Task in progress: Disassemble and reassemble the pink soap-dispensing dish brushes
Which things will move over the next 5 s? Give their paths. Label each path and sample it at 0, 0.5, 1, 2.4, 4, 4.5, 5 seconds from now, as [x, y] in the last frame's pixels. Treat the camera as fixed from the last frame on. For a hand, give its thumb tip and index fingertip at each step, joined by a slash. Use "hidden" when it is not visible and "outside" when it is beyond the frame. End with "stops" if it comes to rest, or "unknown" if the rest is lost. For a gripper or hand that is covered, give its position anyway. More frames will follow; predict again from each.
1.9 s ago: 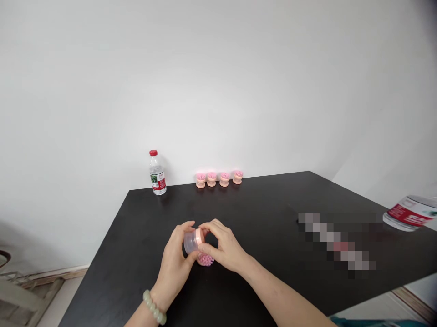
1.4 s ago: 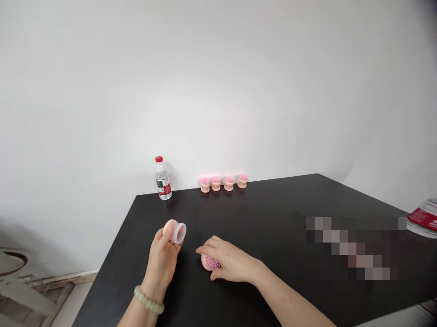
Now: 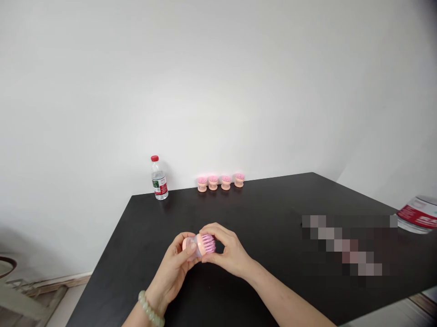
pink bristle brush head: [206, 244] [205, 252] [202, 236] [204, 233] [189, 183] stops
clear soap reservoir with peach cap: [191, 247] [191, 254] [190, 241] [193, 241] [190, 190] stops
pink bristle brush head: [239, 177] [239, 177] [239, 177] [239, 177] [239, 177] [239, 175] [218, 201]
clear soap reservoir: [239, 183] [239, 183] [239, 183] [239, 183] [239, 183] [238, 180] [215, 209]
peach round cap: [239, 185] [239, 185] [239, 185] [239, 185] [239, 185] [238, 183] [213, 212]
left hand: [197, 240]/[198, 238] [198, 237]/[201, 252] [201, 247]/[193, 233] [198, 249]/[189, 228] unknown
right hand: [198, 260]/[200, 237] [200, 261]/[196, 250] [202, 260]/[200, 224] [204, 243]/[203, 226] [226, 193]/[228, 189] [237, 175]/[240, 174] [215, 203]/[221, 193]

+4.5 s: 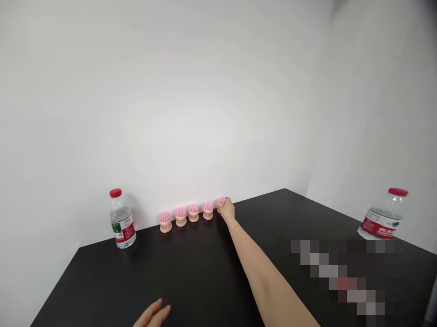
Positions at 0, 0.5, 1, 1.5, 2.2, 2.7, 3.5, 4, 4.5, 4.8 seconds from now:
pink bristle brush head: [222, 203] [201, 247] outside outside outside outside [221, 262] [227, 252] [230, 262] [230, 262]
clear soap reservoir: [221, 208] [197, 260] outside outside outside outside outside outside outside outside
peach round cap: [221, 211] [195, 266] outside hidden hidden hidden outside outside outside outside
right hand: [219, 202]/[222, 199] [197, 249]/[203, 232] outside/[174, 298] outside outside outside/[173, 317] [216, 267]/[214, 251] [221, 258]/[222, 231] outside/[174, 314] outside

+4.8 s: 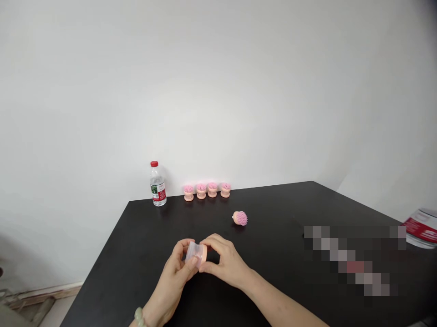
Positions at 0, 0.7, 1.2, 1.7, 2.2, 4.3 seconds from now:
clear soap reservoir: [194, 253] [190, 252] [186, 250] [203, 248] [218, 220] [211, 219]
peach round cap: [203, 253] [199, 252] [202, 252] [224, 220] [226, 217] [221, 217]
pink bristle brush head: [225, 187] [225, 187] [225, 187] [225, 187] [225, 187] [216, 189]
clear soap reservoir: [225, 193] [225, 193] [225, 193] [225, 193] [225, 193] [211, 195]
peach round cap: [225, 195] [225, 195] [225, 195] [225, 195] [225, 195] [209, 198]
left hand: [196, 253]/[197, 244] [194, 247]/[196, 251] [182, 238]/[192, 250] [202, 253]/[200, 239] [219, 220]/[216, 214] [180, 267]/[185, 246]
right hand: [195, 267]/[198, 250] [195, 275]/[195, 237] [210, 250]/[195, 247] [227, 224]/[221, 212] [227, 225]/[223, 216] [212, 192]/[215, 186]

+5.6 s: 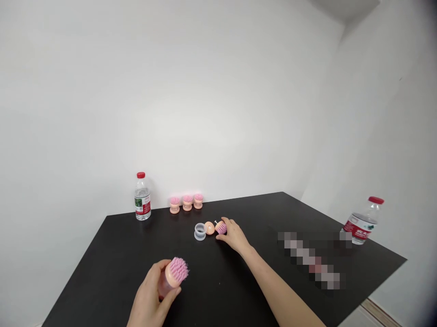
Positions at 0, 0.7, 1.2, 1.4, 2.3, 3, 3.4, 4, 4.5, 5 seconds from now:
pink bristle brush head: [177, 271] [178, 273] [183, 282] [185, 280] [189, 258] [174, 239] stops
clear soap reservoir: [167, 283] [164, 282] [169, 289] [171, 289] [165, 295] [151, 272] [154, 274] [160, 273] [164, 276] [163, 278]
peach round cap: [163, 290] [160, 286] [163, 293] [162, 295] [153, 306] [149, 278] [151, 281] [169, 276] [174, 274] [173, 278]
left hand: [176, 282]/[173, 265] [174, 282]/[169, 269] [178, 298]/[172, 288] [180, 292]/[173, 288] [166, 317]/[167, 295] [163, 277]/[155, 264] [167, 277]/[157, 265] [170, 277]/[163, 260] [172, 276]/[170, 263] [170, 274]/[168, 271]
right hand: [218, 237]/[220, 218] [171, 292]/[169, 258] [181, 316]/[172, 266] [179, 306]/[177, 267] [180, 275]/[179, 250] [171, 251]/[169, 229] [176, 259]/[172, 236] [169, 291]/[167, 265] [167, 295]/[167, 270] [165, 300]/[167, 274]

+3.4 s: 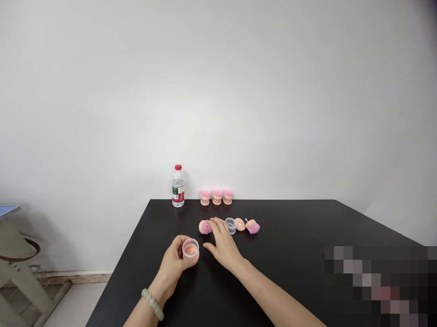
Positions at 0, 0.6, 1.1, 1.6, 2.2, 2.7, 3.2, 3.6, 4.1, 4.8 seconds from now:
clear soap reservoir: [190, 250] [196, 250] [198, 254] [198, 255] [197, 256] [197, 257] [188, 252] [179, 235] [175, 227] [181, 228]
peach round cap: [190, 253] [204, 254] [208, 254] [207, 257] [204, 257] [205, 258] [207, 258] [207, 243] [190, 228] [193, 229]
left hand: [202, 255]/[193, 244] [205, 255]/[198, 241] [206, 255]/[203, 245] [204, 254]/[202, 251] [201, 244]/[200, 259] [201, 245]/[201, 258] [185, 235]/[187, 255] [183, 236]/[177, 224] [175, 230]/[175, 218] [178, 233]/[182, 221]
right hand: [208, 244]/[204, 223] [202, 268]/[201, 246] [201, 271]/[201, 250] [199, 274]/[201, 253] [199, 275]/[200, 245] [199, 277]/[199, 246] [205, 264]/[201, 246] [206, 253]/[203, 232] [187, 236]/[190, 223] [189, 239]/[193, 224]

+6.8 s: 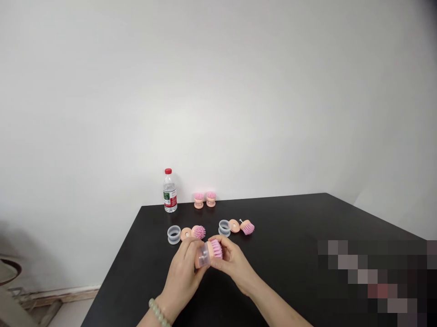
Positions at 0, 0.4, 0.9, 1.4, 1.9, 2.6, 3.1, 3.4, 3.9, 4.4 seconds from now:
pink bristle brush head: [215, 250] [217, 253] [217, 253] [216, 253] [216, 256] [214, 269] [241, 260] [258, 251] [262, 250] [268, 251]
clear soap reservoir with peach cap: [203, 255] [203, 258] [204, 257] [203, 257] [200, 261] [180, 277] [187, 280] [195, 276] [201, 267] [209, 257]
left hand: [205, 257]/[207, 248] [205, 261]/[206, 254] [202, 259]/[207, 251] [201, 260]/[206, 252] [211, 269]/[206, 259] [179, 274]/[191, 276] [181, 303]/[193, 271] [194, 296]/[199, 268] [204, 281]/[206, 254] [214, 264]/[206, 249]
right hand: [208, 261]/[209, 244] [208, 267]/[210, 250] [210, 265]/[209, 249] [209, 273]/[208, 242] [208, 272]/[208, 249] [205, 288]/[203, 260] [244, 276]/[231, 260] [267, 264]/[252, 250] [259, 263]/[247, 241] [207, 281]/[207, 253]

